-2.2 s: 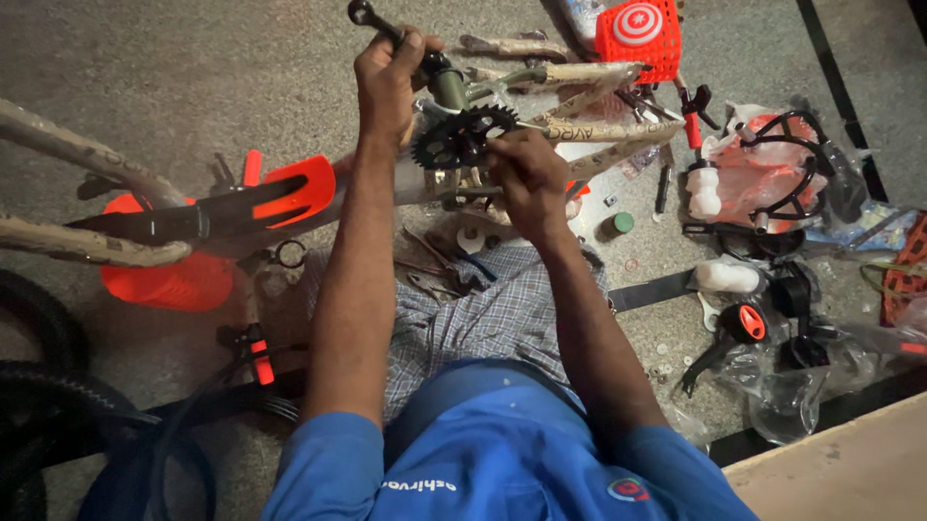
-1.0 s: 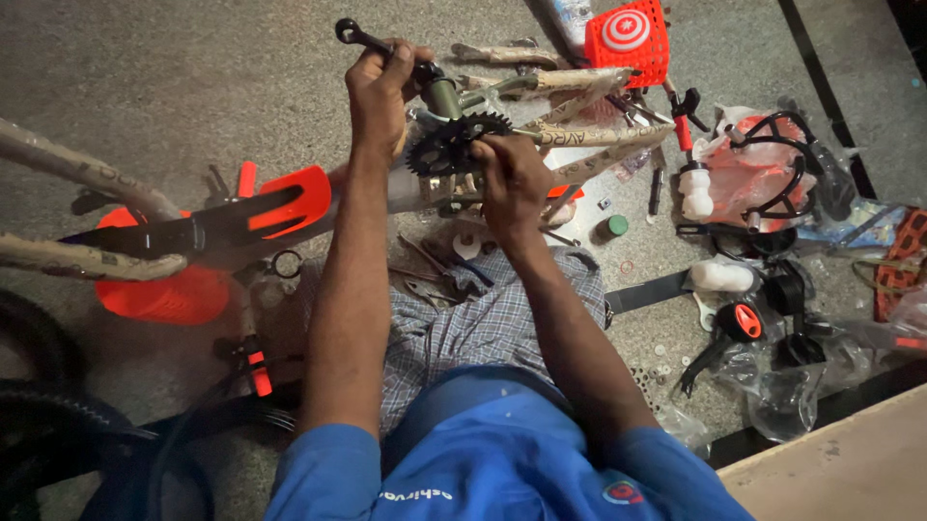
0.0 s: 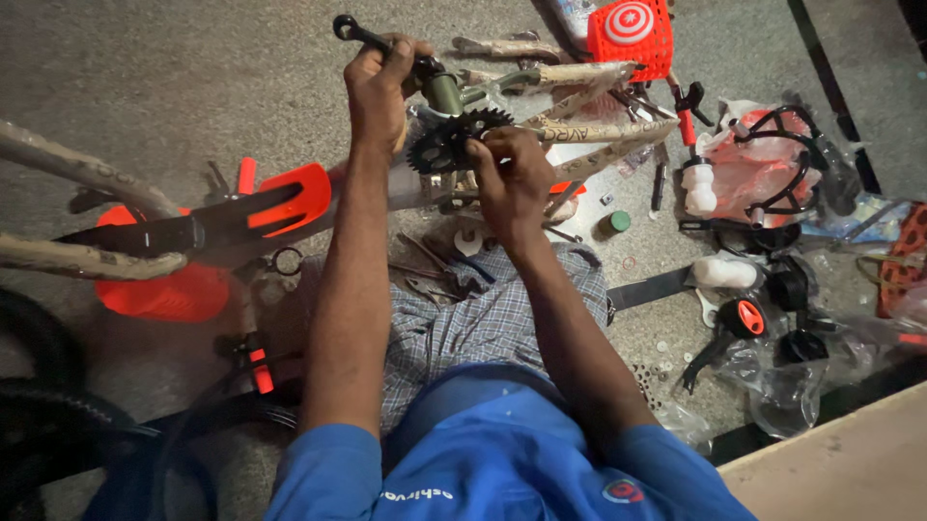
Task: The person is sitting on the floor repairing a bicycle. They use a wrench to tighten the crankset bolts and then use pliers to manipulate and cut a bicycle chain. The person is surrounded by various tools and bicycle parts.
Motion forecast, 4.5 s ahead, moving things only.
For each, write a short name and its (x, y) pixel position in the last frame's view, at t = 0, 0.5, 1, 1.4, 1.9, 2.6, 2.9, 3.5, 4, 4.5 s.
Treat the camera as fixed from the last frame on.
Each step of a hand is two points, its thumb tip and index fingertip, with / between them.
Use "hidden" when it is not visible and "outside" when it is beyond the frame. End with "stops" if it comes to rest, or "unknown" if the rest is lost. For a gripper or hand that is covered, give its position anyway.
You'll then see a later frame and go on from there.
left hand: (404, 44)/(415, 45) (403, 44)/(413, 45) (375, 43)/(388, 49) (367, 40)/(382, 47) (371, 36)/(382, 44) (372, 42)/(381, 47) stops
right hand: (473, 143)/(491, 148) (468, 132)/(498, 153) (457, 219)/(470, 170) (450, 222)/(461, 171) (446, 227)/(454, 170) (455, 140)/(485, 146) (463, 145)/(490, 150) (459, 142)/(479, 148) (461, 144)/(481, 143) (458, 147)/(488, 154)

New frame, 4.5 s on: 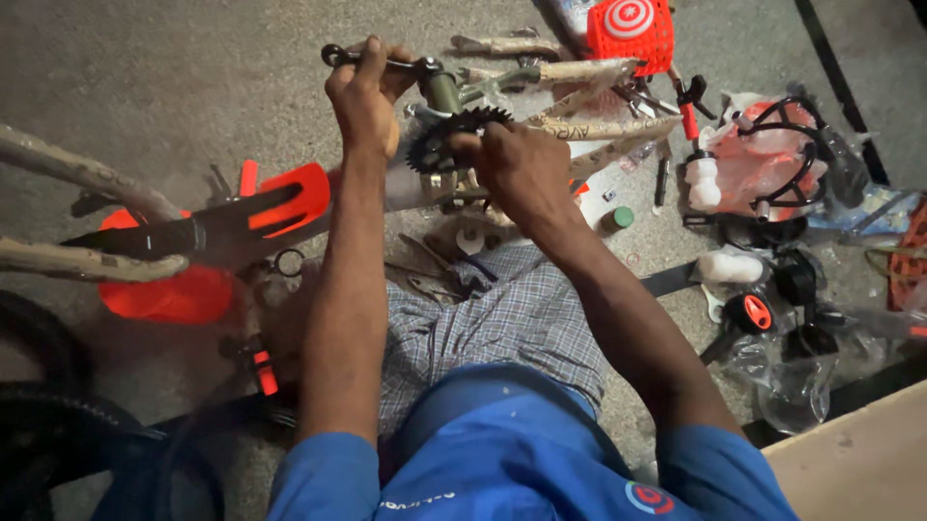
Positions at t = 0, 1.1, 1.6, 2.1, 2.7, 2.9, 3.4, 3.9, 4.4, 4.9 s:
black crankset with chainring: (456, 139) (436, 129) (445, 126) (446, 127) (448, 129) (452, 133) (460, 120) (482, 124) (455, 132) (467, 131)
metal pliers: hidden hidden hidden hidden hidden hidden (470, 253) (485, 269) (464, 270) (500, 250)
right hand: (463, 143)/(493, 150) (462, 125)/(482, 125) (490, 127)/(500, 137) (434, 294)/(434, 280) (429, 301)/(440, 296) (431, 296)/(441, 295) (484, 278)/(481, 272) (506, 332)/(507, 325) (487, 330)/(472, 309) (539, 283)/(533, 276)

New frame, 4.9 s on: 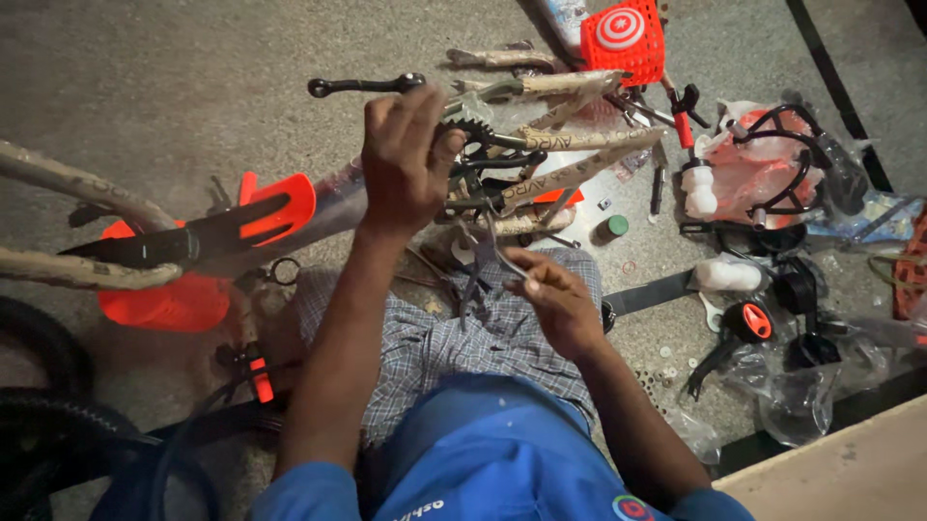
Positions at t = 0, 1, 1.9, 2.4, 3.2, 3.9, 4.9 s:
black crankset with chainring: (452, 142) (454, 145) (474, 136) (471, 138) (472, 133) (459, 139) (463, 136)
metal pliers: (490, 258) (489, 254) (497, 206) (457, 211) (464, 206) (478, 219) (501, 223)
left hand: (451, 129)/(436, 94) (424, 160)/(399, 140) (456, 152)/(446, 128) (440, 153)/(440, 134) (441, 146)/(425, 124) (430, 162)/(416, 144) (431, 149)/(430, 138)
right hand: (527, 290)/(522, 283) (496, 306)/(475, 278) (518, 220)/(490, 211) (431, 243)/(430, 220) (442, 241)/(442, 203) (475, 257)/(458, 242) (517, 253)/(485, 237)

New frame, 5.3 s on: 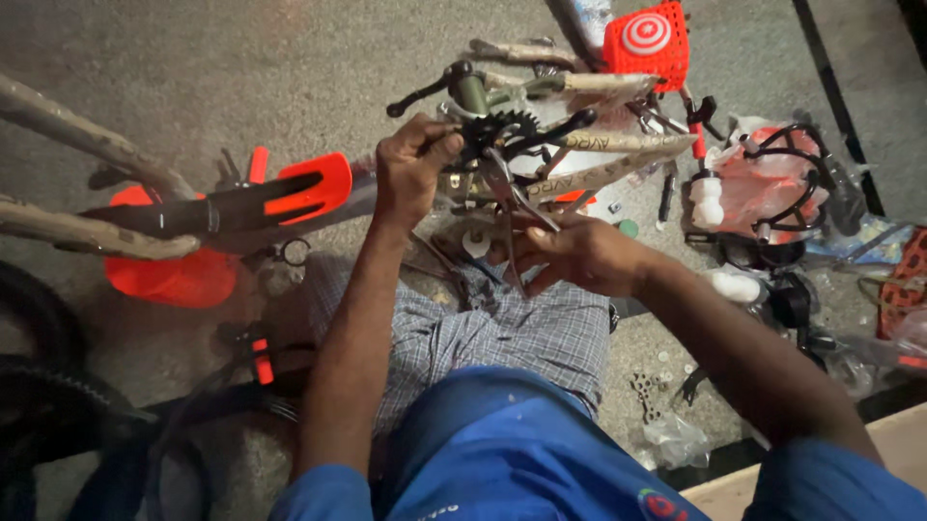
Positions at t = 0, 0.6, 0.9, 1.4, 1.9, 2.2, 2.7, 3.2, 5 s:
bicycle frame with orange mudguard: (369, 182) (369, 182) (369, 182) (369, 182) (414, 194) (406, 179) (387, 189) (387, 189) (337, 175)
black crankset with chainring: (490, 135) (492, 127) (490, 128) (477, 137) (460, 165) (484, 163) (476, 154) (436, 215) (421, 70)
metal pliers: (508, 205) (473, 189) (504, 199) (467, 228) (591, 96) (562, 117) (556, 87) (553, 85) (552, 101)
left hand: (461, 137)/(460, 131) (461, 143)/(457, 135) (454, 142)/(450, 133) (444, 156)/(429, 136) (535, 134)/(548, 95) (522, 138)/(535, 112) (430, 183)/(390, 163) (442, 259)/(427, 249) outside
right hand: (533, 229)/(492, 224) (445, 233)/(438, 201) (510, 235)/(477, 230) (464, 270)/(455, 250) (567, 129)/(584, 120) (555, 153)/(573, 140) (551, 141)/(540, 116) (550, 137)/(534, 116) (508, 128)/(534, 120)

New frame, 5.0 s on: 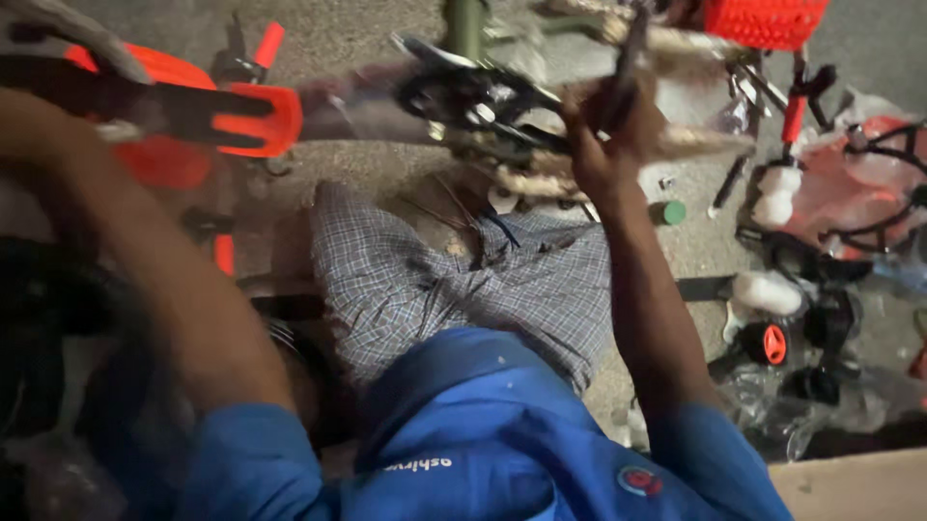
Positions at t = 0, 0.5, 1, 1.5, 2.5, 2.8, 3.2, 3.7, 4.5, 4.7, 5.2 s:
bicycle frame with orange mudguard: (369, 104) (360, 60) (350, 10) (387, 28) (349, 105) (342, 31) stops
metal pliers: (626, 75) (695, 110) (745, 136) (784, 155) (741, 144) (732, 182) hidden hidden hidden hidden hidden
coiled bicycle chain: hidden hidden hidden hidden (736, 89) (702, 174) (514, 218) (489, 255) (504, 225) (493, 206) (490, 227)
small clear plastic chain bag: hidden hidden hidden hidden (736, 89) (702, 174) (520, 219) (495, 270) (508, 223) (503, 214) (507, 244)

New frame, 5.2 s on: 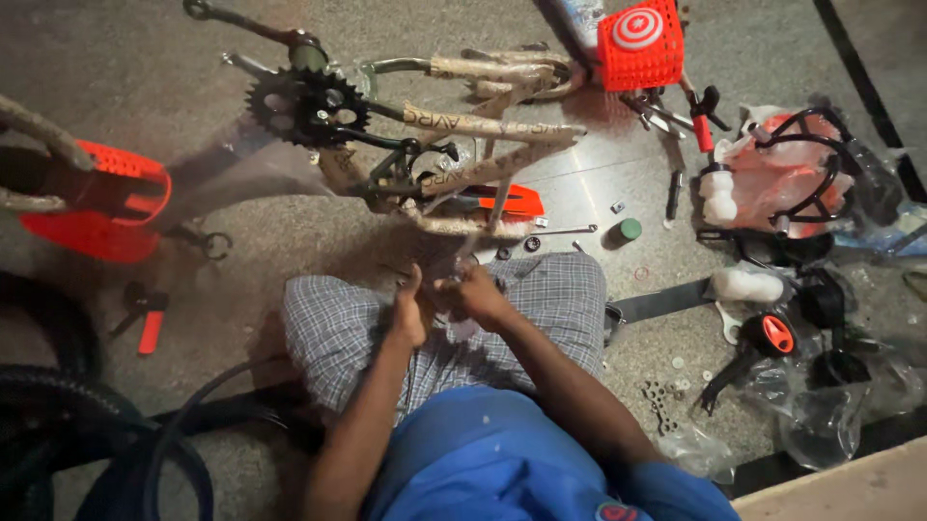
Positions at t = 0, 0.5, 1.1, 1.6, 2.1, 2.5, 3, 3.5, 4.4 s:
coiled bicycle chain: (437, 289) (429, 270) (449, 245) (428, 225) (424, 226) (421, 230) (437, 222) (453, 223) (457, 224)
small clear plastic chain bag: (458, 301) (477, 305) hidden hidden hidden hidden hidden hidden hidden
left hand: (414, 263)/(434, 272) (401, 251)/(430, 242) (388, 223)/(452, 212) (351, 223)/(433, 192) (338, 226)/(422, 187) (323, 229)/(417, 184) (345, 212)/(436, 176) (361, 212)/(453, 179) (360, 216)/(457, 180)
right hand: (437, 283)/(441, 287) (513, 317)/(506, 318) (638, 270)/(642, 256) (457, 272)/(464, 244) (461, 269)/(458, 253) (474, 267)/(477, 241) (486, 264)/(495, 242) (502, 266)/(503, 236) (502, 260)/(509, 240)

